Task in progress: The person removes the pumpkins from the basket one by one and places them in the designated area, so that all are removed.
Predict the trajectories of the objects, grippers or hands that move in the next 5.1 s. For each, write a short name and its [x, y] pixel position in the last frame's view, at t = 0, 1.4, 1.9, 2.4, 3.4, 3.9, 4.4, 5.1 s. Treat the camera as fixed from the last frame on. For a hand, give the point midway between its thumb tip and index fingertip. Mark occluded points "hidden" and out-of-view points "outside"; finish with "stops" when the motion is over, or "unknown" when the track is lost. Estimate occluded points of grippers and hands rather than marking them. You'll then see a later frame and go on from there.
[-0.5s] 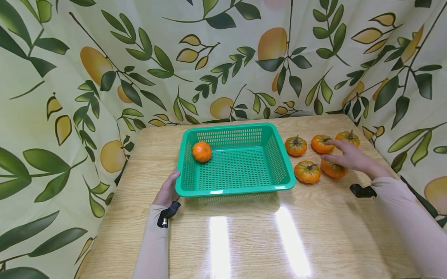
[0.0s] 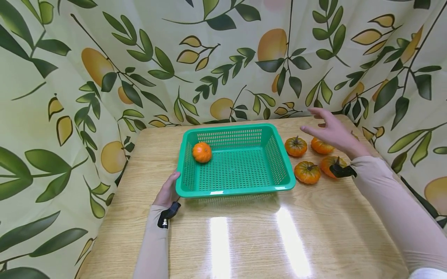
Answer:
small orange pumpkin: [202, 152] [202, 152] [202, 152] [199, 153] [206, 161] [214, 144] [229, 129] [256, 121]
right hand: [309, 117] [217, 121] [202, 144] [196, 153] [205, 163] [213, 150] [226, 132] [253, 112]

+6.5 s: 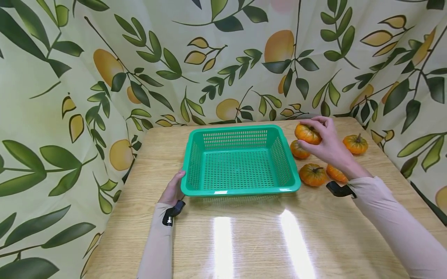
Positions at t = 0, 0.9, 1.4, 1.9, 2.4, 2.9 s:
small orange pumpkin: [308, 134] [344, 142] [358, 147] [368, 159] [371, 166] [370, 169]
right hand: [304, 132] [342, 138] [360, 143] [369, 153] [374, 162] [373, 164]

